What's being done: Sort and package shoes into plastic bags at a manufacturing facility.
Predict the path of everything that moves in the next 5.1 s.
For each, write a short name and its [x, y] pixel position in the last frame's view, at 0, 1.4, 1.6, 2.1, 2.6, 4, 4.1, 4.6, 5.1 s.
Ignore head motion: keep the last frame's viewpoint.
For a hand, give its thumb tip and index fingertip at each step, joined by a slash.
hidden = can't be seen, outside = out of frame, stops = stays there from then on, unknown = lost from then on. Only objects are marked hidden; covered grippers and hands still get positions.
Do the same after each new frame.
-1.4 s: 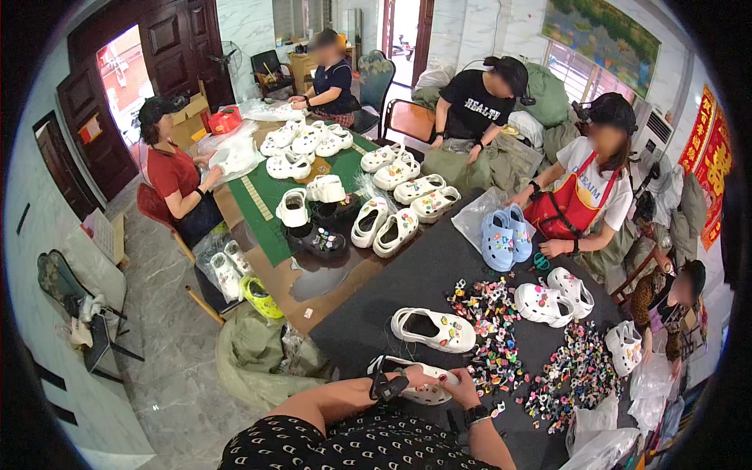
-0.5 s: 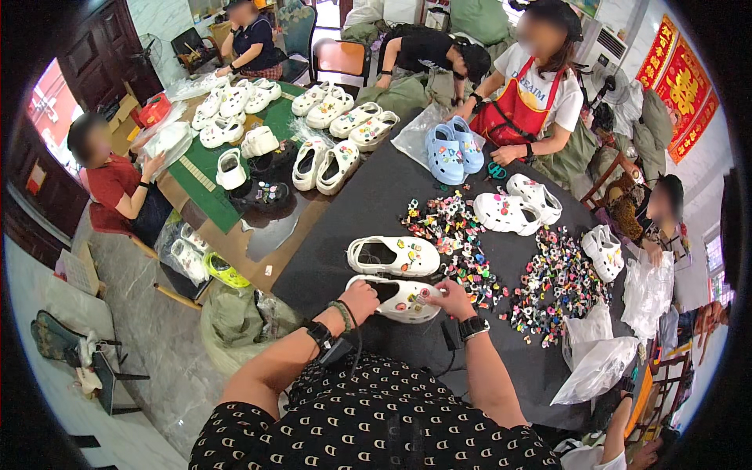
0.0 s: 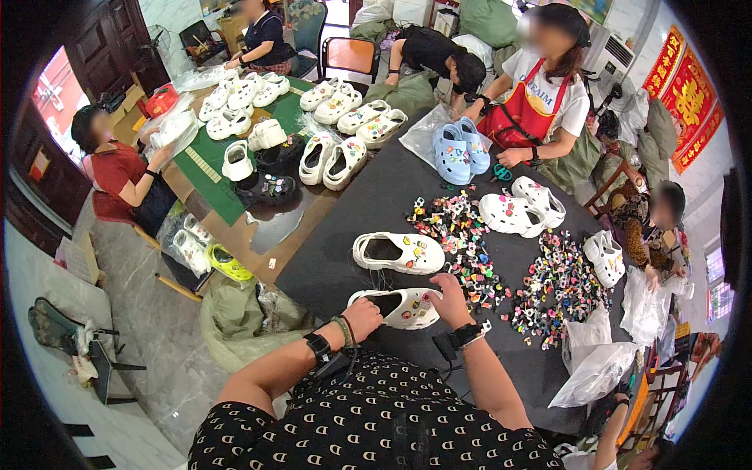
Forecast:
white clog with charms: [397, 308] [365, 313] [366, 310] [367, 306] [442, 204] [491, 184] stops
white clog with charms: [398, 253] [386, 273] [386, 271] [389, 268] [480, 193] hidden hidden [517, 187] [517, 187]
left hand: [377, 326]/[375, 322] [343, 316]/[340, 315] [341, 313]/[339, 313] [343, 306]/[347, 302] [347, 266]/[355, 243] [345, 287]/[342, 251] [344, 287]/[340, 252] [344, 286]/[340, 250] [356, 287]/[351, 257]
right hand: [431, 292]/[435, 281] [379, 285]/[377, 277] [381, 306]/[373, 293] [384, 298]/[380, 290] [454, 221]/[464, 206] [493, 161]/[497, 166] [488, 158]/[492, 161] [510, 169]/[518, 160] [505, 286]/[511, 274]

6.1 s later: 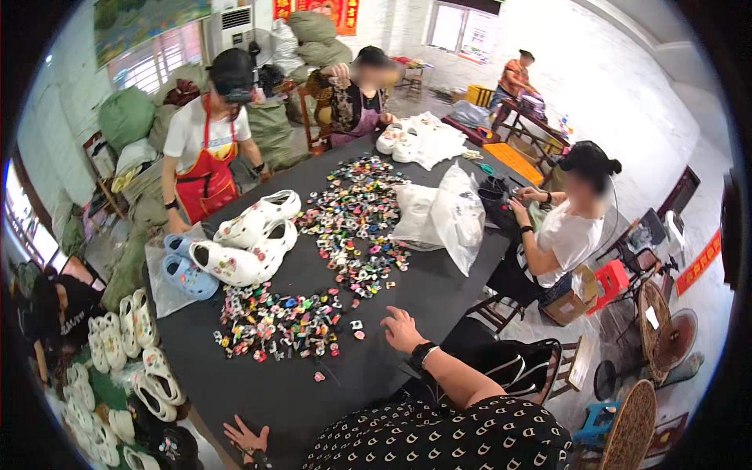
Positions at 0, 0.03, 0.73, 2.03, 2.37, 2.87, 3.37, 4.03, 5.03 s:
white clog with fruit charms: hidden hidden hidden [212, 348] [240, 402] [254, 390] [251, 389] [251, 396] [276, 368]
white clog with letter charms: hidden hidden hidden [240, 388] [268, 435] [284, 421] [284, 418] [286, 426] [309, 397]
clear plastic bag: [458, 217] [458, 217] [446, 207] [239, 377] [257, 418] [275, 401] [273, 400] [265, 413] [214, 456]
left hand: [270, 424]/[236, 415] [271, 422]/[237, 414] [273, 429]/[238, 418] [215, 422]/[232, 402] [236, 452]/[246, 446] [237, 420]/[233, 427] [238, 421]/[239, 425] [241, 426]/[251, 423] outside
right hand: [392, 330]/[386, 323] [399, 329]/[394, 322] [439, 231]/[464, 204] [268, 331]/[258, 325] [304, 387]/[293, 392] [312, 364]/[320, 358] [298, 404]/[275, 381] [296, 401]/[293, 397] [314, 364]/[309, 358]

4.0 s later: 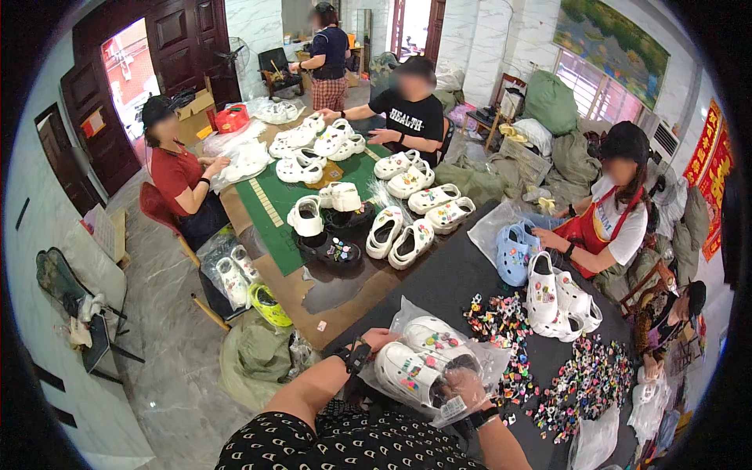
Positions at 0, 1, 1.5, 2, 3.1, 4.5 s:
white clog with fruit charms: [439, 343] [477, 364] [469, 362] [463, 369] [473, 375] [451, 370]
white clog with letter charms: [411, 376] [451, 396] [435, 374] [424, 376] [436, 379] [421, 349]
clear plastic bag: [435, 362] [363, 305] [384, 322] [317, 220] [283, 167] [283, 167]
left hand: [401, 333]/[400, 339] [297, 280]/[300, 282] [353, 341]/[350, 333] [288, 235]/[287, 232] [348, 313]/[352, 306] [432, 382]/[420, 367]
right hand: [445, 386]/[450, 383] [487, 397]/[492, 392] [458, 386]/[468, 383] [446, 398]/[455, 391] [451, 398]/[460, 387] [447, 398]/[457, 403]

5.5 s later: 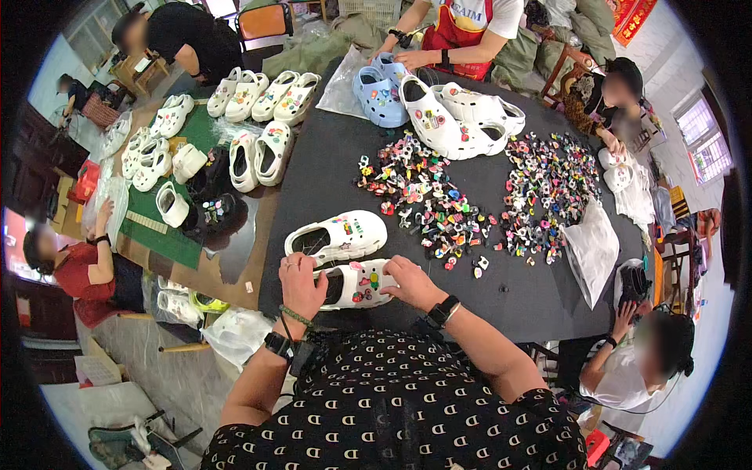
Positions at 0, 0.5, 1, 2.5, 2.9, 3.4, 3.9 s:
left hand: [324, 276]/[317, 263] [361, 281]/[353, 284] [351, 278]/[350, 275] [331, 238]/[332, 253] [326, 242]/[327, 245] [315, 232]/[310, 234] [335, 216]/[335, 232]
right hand: [386, 293]/[389, 274] [373, 304]/[363, 282] [366, 300]/[353, 280] [410, 275]/[409, 268] [409, 286]/[409, 283] [418, 293]/[418, 290] [423, 296]/[421, 292]

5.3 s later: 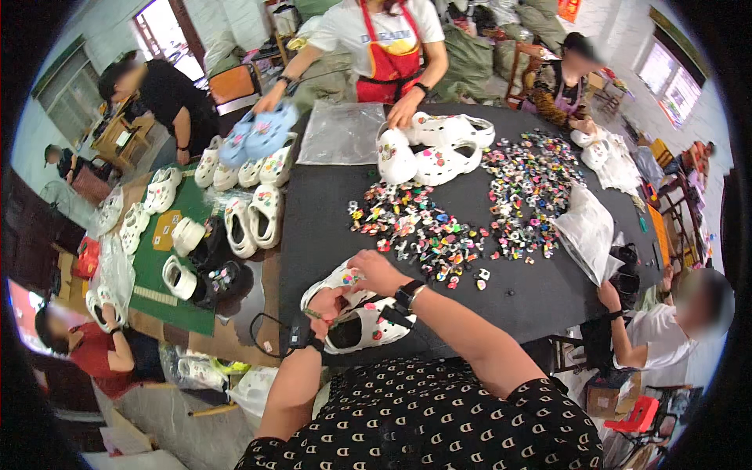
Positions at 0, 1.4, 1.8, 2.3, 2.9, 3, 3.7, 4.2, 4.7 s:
white clog with fruit charms: [370, 325] [370, 325] [370, 325] [370, 325] [370, 325] [370, 325] [376, 325] [371, 323] [263, 331]
white clog with letter charms: [334, 289] [338, 294] [338, 292] [332, 295] [350, 279] [352, 278] [347, 284] [332, 300] [243, 318]
left hand: [345, 288]/[354, 290] [337, 289]/[351, 287] [338, 280]/[349, 277] [336, 288]/[348, 290] [351, 317]/[328, 290] [355, 324]/[329, 292] [337, 319]/[329, 306] [342, 327]/[334, 324] [269, 331]/[261, 340]
right hand: [354, 289]/[352, 269] [347, 288]/[344, 274] [345, 276]/[346, 270] [342, 266]/[341, 265] [447, 259]/[447, 242] [455, 263]/[457, 245] [444, 304]/[438, 300] [433, 306]/[425, 304] [386, 309]/[373, 295]

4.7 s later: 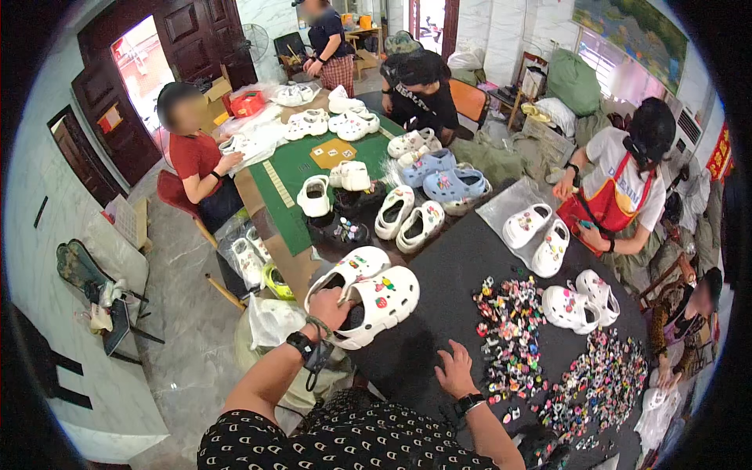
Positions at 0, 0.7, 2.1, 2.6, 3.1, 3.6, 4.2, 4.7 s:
white clog with fruit charms: [378, 307] [310, 149] [415, 212] stops
white clog with letter charms: [349, 276] [286, 180] hidden hidden hidden hidden hidden [271, 192]
pair of black clogs: [533, 468] [533, 468] [533, 468] [530, 465] [524, 462] [514, 464] [539, 423] [480, 361]
clear plastic bag with printed label: [516, 467] [516, 467] [516, 467] [516, 467] [516, 467] [521, 457] [554, 377] [400, 248]
left hand: [351, 302]/[338, 301] [302, 182]/[293, 186] [359, 242]/[358, 235] [419, 338]/[425, 332] [497, 424]/[492, 419] [504, 424]/[502, 424] [474, 321]/[476, 320] [338, 253]/[340, 251]
right hand: [438, 370]/[441, 353] [421, 363]/[434, 344] [416, 357]/[425, 341] outside outside outside [520, 454]/[541, 446] [482, 385]/[494, 374]

